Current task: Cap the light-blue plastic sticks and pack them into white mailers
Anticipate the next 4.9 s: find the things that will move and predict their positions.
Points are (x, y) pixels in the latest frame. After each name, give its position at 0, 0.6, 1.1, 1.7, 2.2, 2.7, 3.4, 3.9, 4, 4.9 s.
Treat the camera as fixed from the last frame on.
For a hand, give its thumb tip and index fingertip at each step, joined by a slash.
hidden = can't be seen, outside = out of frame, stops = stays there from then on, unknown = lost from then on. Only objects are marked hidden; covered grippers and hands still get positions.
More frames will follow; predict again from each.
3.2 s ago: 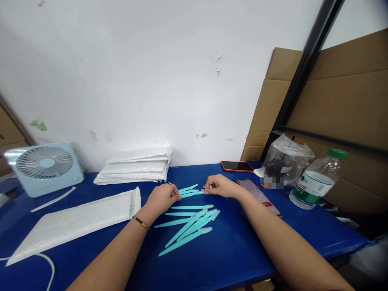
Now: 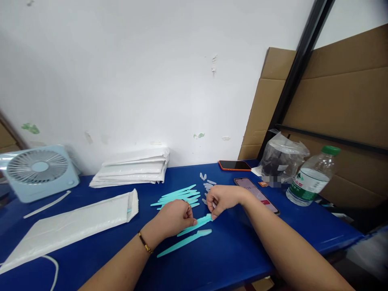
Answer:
light-blue plastic stick: (184, 242) (184, 242) (191, 233) (192, 228) stops
light-blue plastic stick: (197, 225) (196, 220) (193, 212) hidden hidden hidden hidden hidden hidden hidden
left hand: (196, 223)/(188, 225) (193, 221)/(187, 223) (193, 233)/(189, 231) (192, 204)/(188, 194) (165, 191)/(167, 192) (167, 191)/(170, 191) (171, 196)/(171, 199) (176, 202)/(174, 203) (174, 197)/(173, 199) (170, 194)/(170, 195)
right hand: (215, 221)/(214, 214) (217, 218)/(215, 212) (212, 210)/(210, 206) (213, 179)/(208, 181) (197, 178)/(195, 179) (184, 187)/(183, 187) (209, 182)/(212, 184) (209, 183)/(208, 184) (210, 183)/(209, 181) (202, 185)/(199, 186)

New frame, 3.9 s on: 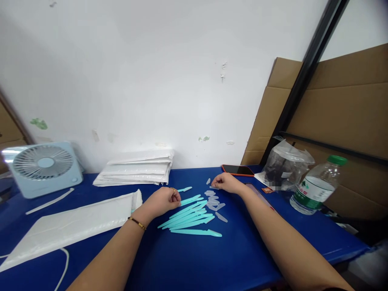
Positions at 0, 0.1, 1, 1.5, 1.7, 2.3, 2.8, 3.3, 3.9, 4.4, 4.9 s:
left hand: (181, 204)/(179, 206) (179, 200)/(177, 201) (175, 196)/(174, 197) (174, 195)/(174, 197) (173, 194)/(173, 196) (175, 193)/(178, 195) (181, 199)/(181, 198) (178, 197)/(177, 198) (178, 197)/(177, 198) (180, 195)/(180, 194) (183, 200)/(181, 202)
right hand: (213, 187)/(212, 187) (214, 187)/(213, 185) (206, 189)/(203, 189) (203, 191)/(199, 191) (203, 189)/(200, 190) (200, 189)/(197, 190) (213, 180)/(208, 179) (209, 185)/(207, 184) (207, 191)/(205, 190) (198, 191)/(196, 191) (204, 190)/(203, 188)

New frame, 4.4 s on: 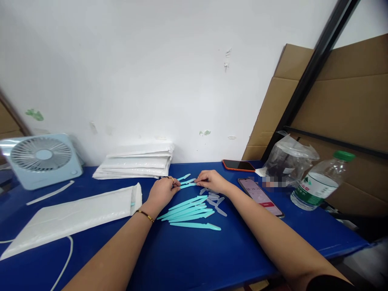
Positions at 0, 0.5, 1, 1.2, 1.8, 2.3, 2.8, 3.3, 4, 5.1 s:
left hand: (180, 188)/(180, 188) (183, 193)/(181, 195) (182, 193)/(180, 194) (181, 192)/(179, 194) (182, 187)/(181, 188) (183, 196)/(181, 197) (189, 194)/(187, 194) (185, 198)/(184, 199) (187, 196)/(186, 195) (188, 198)/(187, 199)
right hand: (198, 186)/(196, 185) (204, 185)/(203, 183) (205, 189)/(204, 188) (204, 189)/(202, 187) (204, 185)/(202, 183) (211, 188)/(209, 186) (198, 193)/(198, 191) (213, 194)/(212, 193) (204, 194)/(203, 191) (208, 195)/(205, 195)

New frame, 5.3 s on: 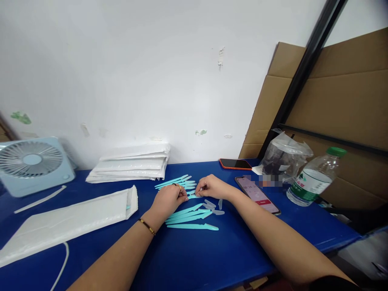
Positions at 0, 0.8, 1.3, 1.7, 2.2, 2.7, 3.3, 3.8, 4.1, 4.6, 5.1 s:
bunch of light-blue plastic sticks: hidden hidden hidden hidden hidden hidden hidden hidden hidden (179, 187) (194, 198)
light-blue plastic stick: (193, 226) (193, 226) (193, 226) (193, 226) (193, 226) (193, 226) (193, 226) (195, 217) (193, 213) (190, 212) hidden
clear plastic cap: (219, 213) (219, 213) (219, 213) (219, 213) (219, 213) (219, 213) (219, 213) (215, 211) (211, 209) (200, 208) hidden
left hand: (186, 198)/(184, 199) (184, 201)/(182, 204) (184, 196)/(184, 197) (187, 206)/(184, 207) (186, 204)/(182, 205) (189, 208)/(186, 210) (188, 205)/(185, 206) (194, 223)/(190, 221) (192, 215)/(187, 215) (192, 214)/(187, 196) (190, 207)/(191, 189)
right hand: (198, 196)/(196, 196) (208, 197)/(208, 197) (201, 196)/(200, 196) (209, 204)/(208, 201) (206, 204)/(204, 202) (219, 203)/(216, 199) (204, 199)/(202, 197) (222, 214)/(219, 210) (217, 212)/(215, 210) (206, 213)/(202, 204) (199, 212)/(191, 188)

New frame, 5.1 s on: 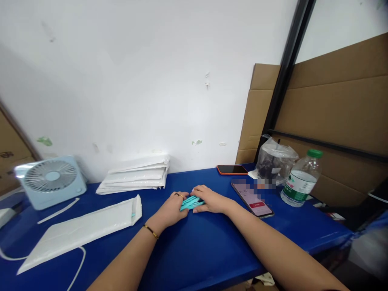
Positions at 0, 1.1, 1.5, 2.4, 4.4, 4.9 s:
white padded mailer: (85, 229) (85, 229) (85, 229) (85, 229) (182, 195) (171, 192)
bunch of light-blue plastic sticks: (192, 203) (203, 239) (216, 259) outside hidden hidden
left hand: (188, 211)/(189, 195) (206, 225)/(208, 217) (231, 257)/(228, 254) (215, 275)/(210, 277) (182, 218)/(182, 190) (175, 202)/(177, 186)
right hand: (196, 216)/(189, 193) (183, 229)/(192, 230) (218, 213)/(225, 221) outside (163, 203)/(175, 191) (188, 196)/(184, 190)

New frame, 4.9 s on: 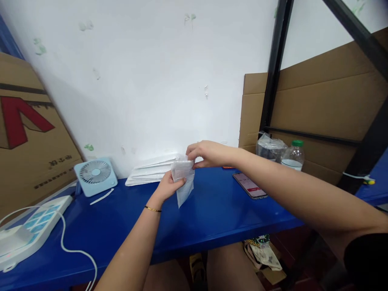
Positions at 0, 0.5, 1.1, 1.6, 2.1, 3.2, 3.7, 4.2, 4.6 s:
white padded mailer: (184, 179) (192, 218) (200, 181) (196, 172) stops
white padded mailer: (156, 160) (156, 160) (156, 160) (156, 160) (156, 159) (179, 166) (140, 165) (159, 164) (145, 199)
bunch of light-blue plastic sticks: hidden hidden hidden hidden hidden hidden (203, 180) (197, 190) (200, 191)
left hand: (187, 180)/(187, 171) (181, 251)/(195, 227) (188, 219)/(187, 202) (181, 216)/(183, 209) (181, 216)/(181, 210) (193, 162)/(179, 154) (157, 159)/(145, 155) (173, 166)/(162, 155) (173, 194)/(169, 178)
right hand: (195, 170)/(192, 169) (208, 235)/(205, 230) (215, 177)/(215, 181) (206, 166)/(208, 164) (173, 150)/(175, 152) (203, 180)/(198, 182) (211, 171)/(213, 178) (203, 176)/(207, 182) (204, 185)/(203, 184)

